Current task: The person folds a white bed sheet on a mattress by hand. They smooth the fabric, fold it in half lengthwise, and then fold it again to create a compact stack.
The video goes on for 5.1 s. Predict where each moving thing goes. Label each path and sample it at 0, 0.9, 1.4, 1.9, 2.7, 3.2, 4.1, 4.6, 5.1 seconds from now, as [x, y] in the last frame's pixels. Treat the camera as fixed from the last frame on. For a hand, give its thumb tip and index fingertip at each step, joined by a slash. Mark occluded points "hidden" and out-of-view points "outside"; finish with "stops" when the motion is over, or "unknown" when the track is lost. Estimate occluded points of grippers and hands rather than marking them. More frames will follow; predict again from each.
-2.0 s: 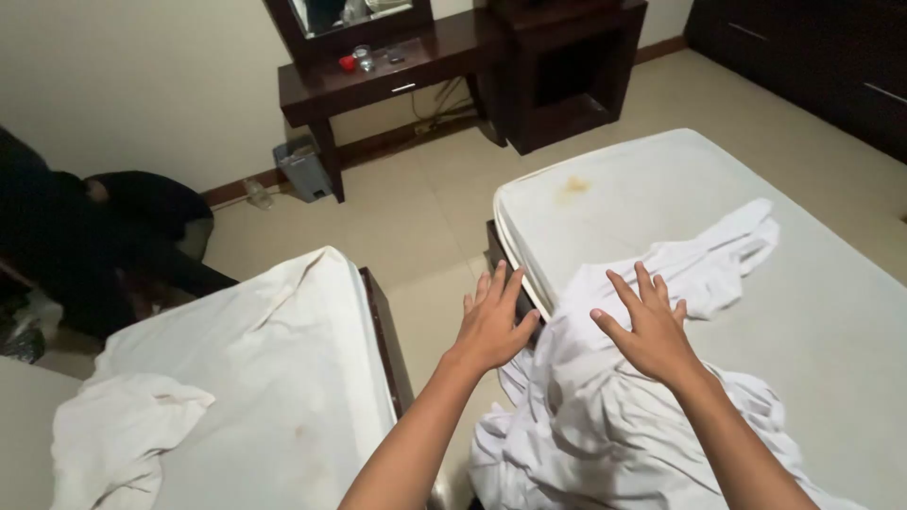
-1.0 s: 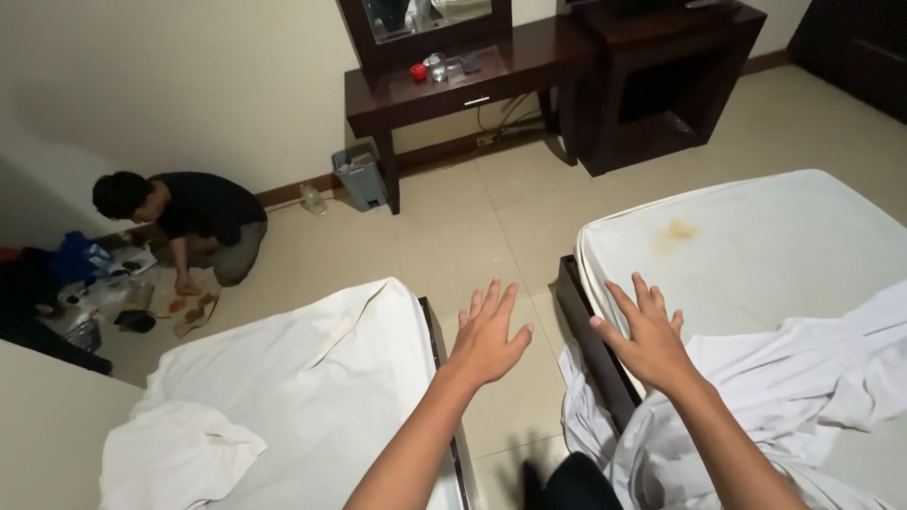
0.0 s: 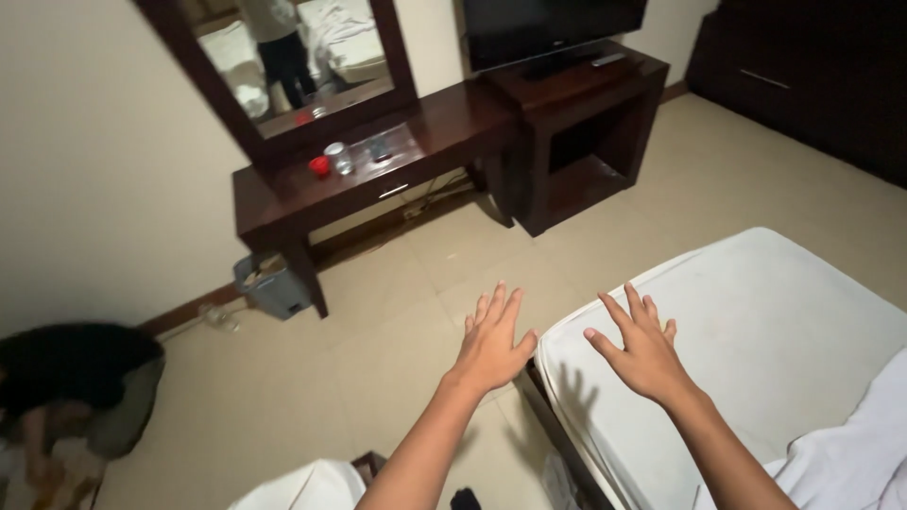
left hand: [533, 334]/[515, 289] [568, 185]/[576, 152] [625, 124]/[635, 92] [628, 113]/[646, 89] [668, 115]/[690, 95] [825, 80]/[871, 58] outside outside outside
right hand: [586, 335]/[603, 296] [619, 209]/[656, 191] [679, 151]/[720, 133] [670, 148]/[711, 134] [706, 157]/[753, 148] [859, 130]/outside outside outside outside

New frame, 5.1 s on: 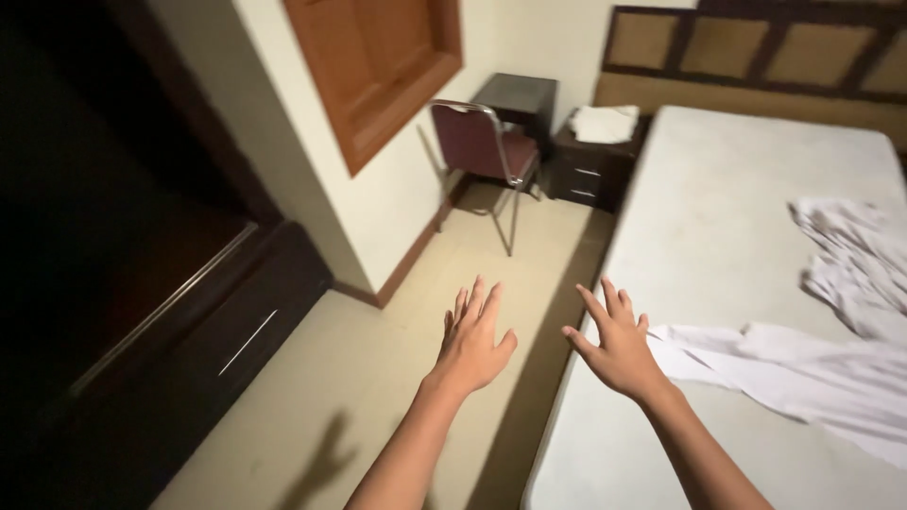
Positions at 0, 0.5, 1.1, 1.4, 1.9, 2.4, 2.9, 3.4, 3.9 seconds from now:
left hand: [511, 333]/[496, 283] [496, 301]/[501, 251] [521, 344]/[548, 298] [542, 384]/[574, 336] [594, 486]/[618, 421] outside/[623, 470] [599, 508]/[611, 452] [575, 509]/[584, 475] [569, 482]/[576, 451]
right hand: [565, 333]/[581, 288] [546, 328]/[581, 295] [561, 393]/[616, 375] [584, 436]/[648, 424] outside outside outside outside/[624, 505] [573, 491]/[601, 476]

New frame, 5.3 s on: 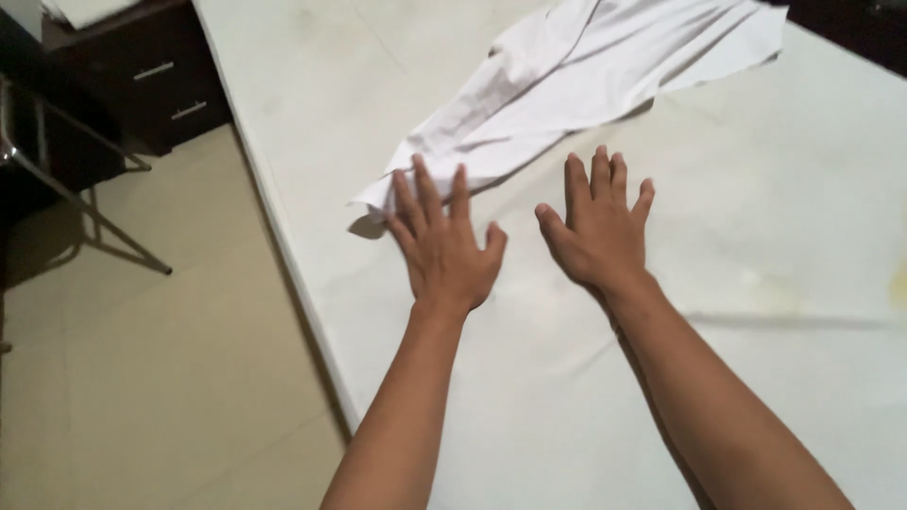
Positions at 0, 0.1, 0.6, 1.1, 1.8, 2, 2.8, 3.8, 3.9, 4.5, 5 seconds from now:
white bed sheet: [602, 68] [596, 59] [611, 42] [624, 40] [596, 153] [597, 196] [620, 266] [657, 336] [668, 372] [695, 420] [663, 415]
left hand: [495, 226]/[457, 165] [477, 209]/[439, 159] [487, 187]/[482, 170] [480, 195]/[481, 177] [482, 347]/[477, 328] [468, 392]/[465, 377] [455, 502]/[448, 496] outside outside outside outside
right hand: [540, 212]/[576, 158] [537, 196]/[572, 145] [527, 175]/[530, 158] [526, 196]/[529, 166] [534, 325]/[549, 319] [539, 378]/[557, 375] [634, 406]/[634, 388] outside outside outside/[730, 493] outside

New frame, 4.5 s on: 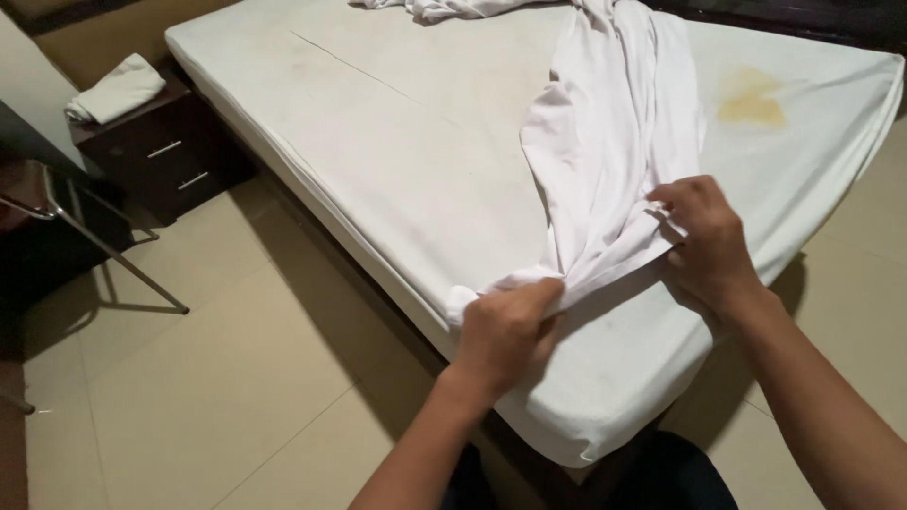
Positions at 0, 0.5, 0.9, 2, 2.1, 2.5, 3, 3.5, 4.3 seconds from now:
white bed sheet: [616, 135] [606, 159] [615, 204] [617, 219] [617, 221] [620, 215] [622, 223] [619, 216] [628, 209]
left hand: [558, 314]/[557, 298] [502, 344]/[504, 345] [571, 467]/[578, 399] [606, 450]/[595, 426] [609, 383]/[596, 369] [604, 312]/[589, 298] [619, 388]/[596, 379] [638, 345]/[640, 294] [618, 364]/[620, 329]
right hand: [657, 229]/[653, 200] [675, 290]/[676, 285] [691, 423]/[689, 406] [647, 425]/[646, 414] [661, 362]/[641, 349] [623, 289]/[623, 276] [635, 355]/[639, 357] [669, 307]/[668, 285] [675, 354]/[692, 337]

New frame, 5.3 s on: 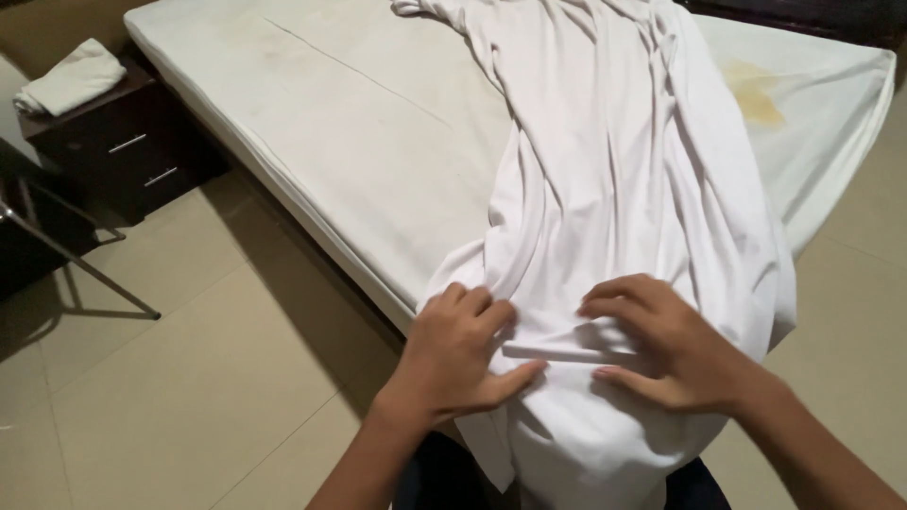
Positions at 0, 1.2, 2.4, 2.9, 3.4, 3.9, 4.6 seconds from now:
white bed sheet: [609, 213] [598, 189] [566, 44] [560, 16] [553, 21] stops
left hand: [538, 371]/[504, 328] [622, 338]/[600, 248] [568, 68]/[559, 34] [545, 65]/[549, 41] [540, 71]/[548, 47] stops
right hand: [601, 371]/[588, 320] [630, 291]/[636, 231] [579, 95]/[607, 64] [563, 94]/[591, 59] [563, 88]/[587, 59] [558, 92]/[580, 73] [558, 86]/[579, 66]

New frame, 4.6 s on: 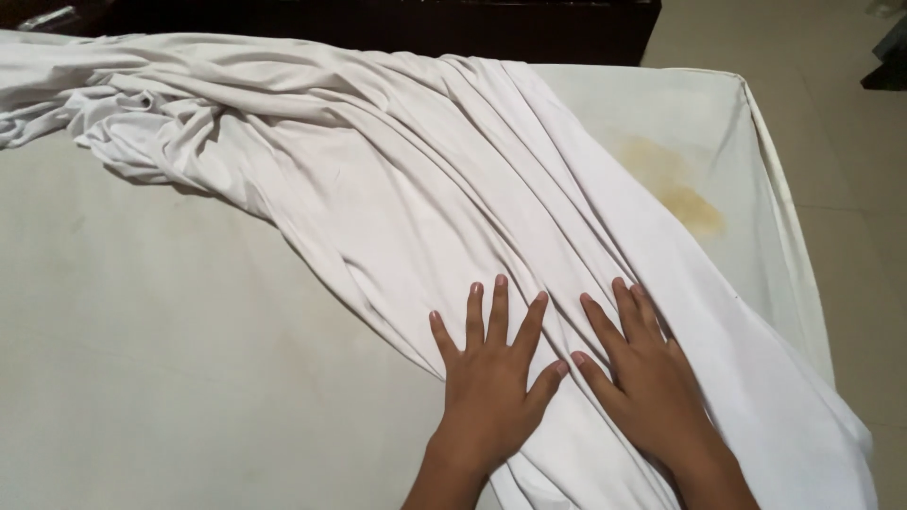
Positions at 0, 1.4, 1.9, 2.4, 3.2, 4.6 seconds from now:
white bed sheet: [496, 227] [554, 312] [542, 318] [530, 318] [537, 310] [562, 332]
left hand: [563, 364]/[540, 296] [575, 478]/[554, 387] [574, 476]/[548, 386] [566, 477]/[542, 388] [570, 474]/[542, 387] [582, 486]/[551, 396]
right hand: [578, 355]/[582, 294] [578, 412]/[593, 328] [566, 423]/[594, 330] [561, 424]/[587, 331] [568, 426]/[592, 333] [570, 431]/[597, 335]

